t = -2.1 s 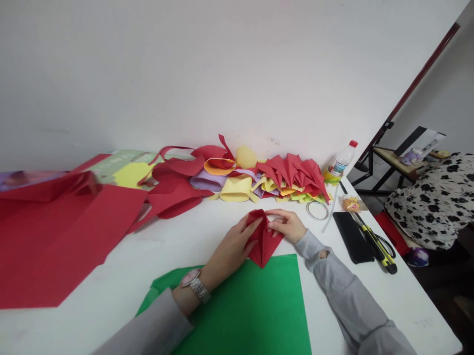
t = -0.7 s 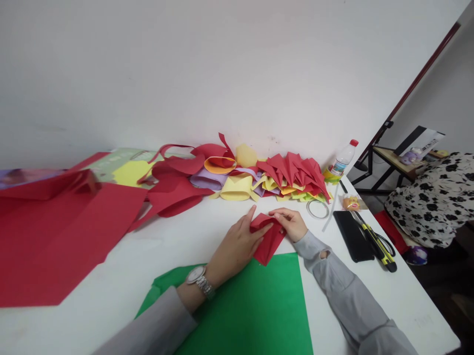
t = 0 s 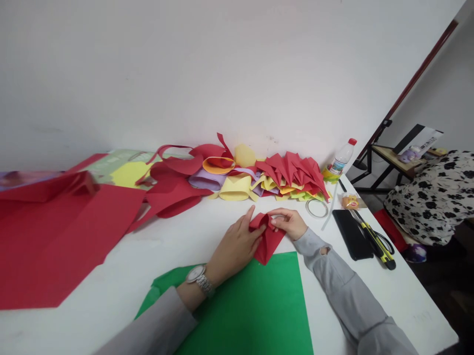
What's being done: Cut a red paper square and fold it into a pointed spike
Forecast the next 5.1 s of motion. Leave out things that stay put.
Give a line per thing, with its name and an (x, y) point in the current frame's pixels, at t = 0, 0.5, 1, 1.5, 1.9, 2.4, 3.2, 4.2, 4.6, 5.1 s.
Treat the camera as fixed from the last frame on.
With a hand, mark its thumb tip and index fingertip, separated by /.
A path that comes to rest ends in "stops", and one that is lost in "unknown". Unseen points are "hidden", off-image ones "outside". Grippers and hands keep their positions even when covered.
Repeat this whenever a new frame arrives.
left hand: (258, 236)/(266, 227) (260, 233)/(266, 231) (256, 232)/(257, 232) (260, 233)/(266, 224) (267, 219)/(265, 209) (269, 209)/(273, 209) (268, 205)/(273, 208) (258, 222)/(265, 213) (260, 223)/(268, 221) (259, 223)/(271, 218)

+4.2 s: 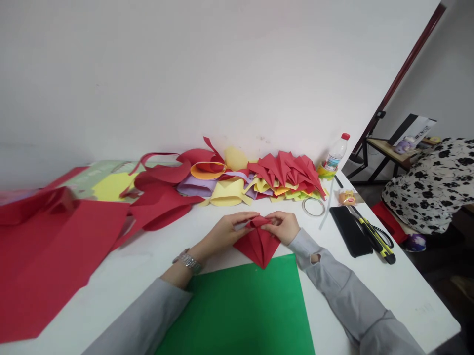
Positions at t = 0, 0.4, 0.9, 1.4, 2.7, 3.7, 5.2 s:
red folded paper spike: (259, 243) (263, 239) (264, 237) (269, 237) (265, 239) (264, 239) (265, 246)
left hand: (253, 226)/(260, 216) (256, 227)/(264, 224) (254, 227)/(267, 220) (258, 224)/(265, 220) (259, 213)/(260, 223) (262, 217)/(261, 222) (251, 235)/(261, 232)
right hand: (262, 226)/(262, 221) (269, 227)/(265, 218) (274, 223)/(268, 216) (272, 221)/(268, 218) (262, 221)/(270, 221) (262, 221)/(270, 224) (273, 235)/(266, 225)

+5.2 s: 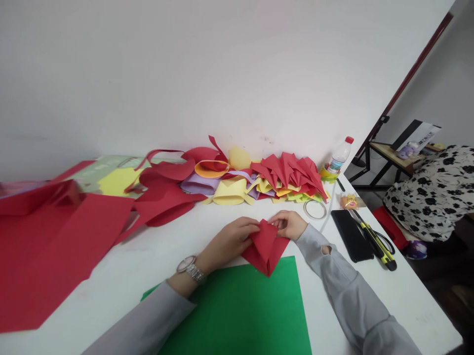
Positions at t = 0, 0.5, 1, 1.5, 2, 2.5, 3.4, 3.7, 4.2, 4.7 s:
red folded paper spike: (266, 247) (268, 247) (268, 247) (267, 248) (264, 238) (261, 236) (270, 236) (266, 238) (262, 235) (263, 234)
left hand: (252, 235)/(262, 233) (253, 239)/(263, 238) (254, 245)/(262, 242) (253, 238)/(259, 230) (254, 216)/(254, 228) (249, 215)/(250, 219) (270, 254)/(264, 214) (255, 249)/(257, 212) (242, 228)/(257, 215) (239, 222)/(252, 213)
right hand: (274, 236)/(267, 226) (278, 233)/(269, 229) (272, 235)/(270, 228) (276, 235)/(271, 228) (272, 232)/(266, 220) (276, 226)/(266, 219) (267, 229)/(266, 215) (267, 228)/(266, 218) (266, 223)/(268, 218) (275, 215)/(276, 214)

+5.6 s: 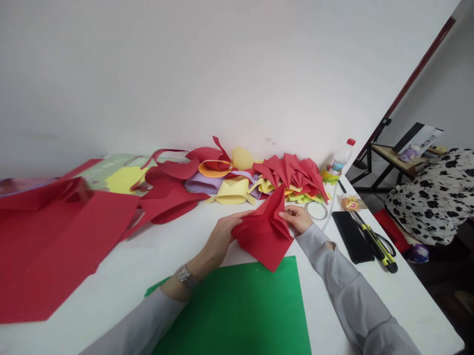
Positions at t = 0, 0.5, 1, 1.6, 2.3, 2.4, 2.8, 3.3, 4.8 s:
red folded paper spike: (266, 234) (277, 237) (274, 238) (274, 241) (273, 250) (272, 251) (272, 242) (272, 244) (274, 249)
left hand: (244, 220)/(256, 212) (269, 245)/(277, 232) (263, 229)/(272, 221) (263, 232)/(267, 234) (258, 240)/(271, 237) (260, 238)/(270, 238) (261, 233)/(264, 229) (268, 245)/(270, 228) (272, 260)/(276, 234)
right hand: (279, 214)/(278, 214) (275, 227)/(275, 219) (271, 221)/(272, 218) (271, 228)/(268, 220) (276, 241)/(270, 232) (273, 241)/(271, 231) (276, 226)/(277, 218) (275, 235)/(271, 220) (270, 227)/(271, 211)

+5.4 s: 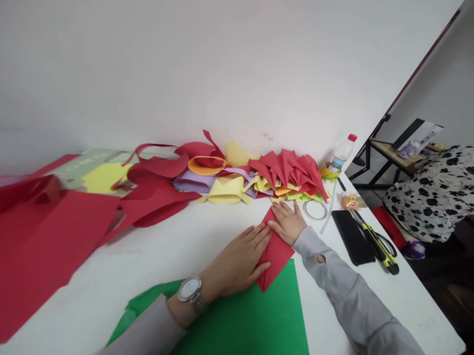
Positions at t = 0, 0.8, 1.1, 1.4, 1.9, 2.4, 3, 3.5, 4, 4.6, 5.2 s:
left hand: (269, 263)/(273, 236) (275, 238)/(274, 226) (275, 238)/(274, 220) (276, 239)/(274, 219) (277, 239)/(274, 219) (277, 238)/(275, 218) (277, 238)/(274, 219) (278, 239)/(274, 220) (271, 247)/(272, 234) (263, 262)/(272, 245) (266, 263)/(267, 243)
right hand: (267, 221)/(268, 207) (273, 220)/(269, 208) (275, 219)/(269, 210) (276, 218)/(269, 209) (275, 217)/(267, 205) (276, 213)/(270, 203) (275, 215)/(268, 205) (275, 215)/(269, 207) (273, 218)/(270, 208) (268, 227)/(271, 207) unknown

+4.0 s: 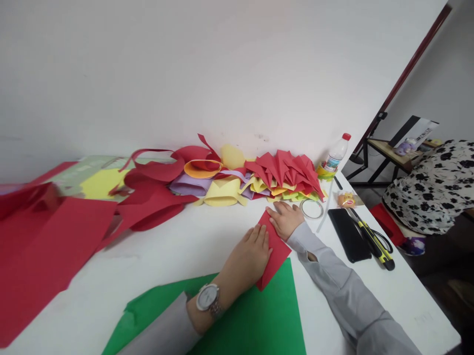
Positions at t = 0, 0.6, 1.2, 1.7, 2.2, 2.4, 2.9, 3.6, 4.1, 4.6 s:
left hand: (267, 247)/(269, 234) (260, 262)/(269, 245) (262, 263)/(264, 244) (269, 271)/(269, 250) (265, 284)/(270, 259) (252, 289)/(270, 270) (243, 298)/(266, 280) (243, 302)/(265, 289) stops
right hand: (270, 219)/(266, 208) (264, 227)/(267, 208) unknown

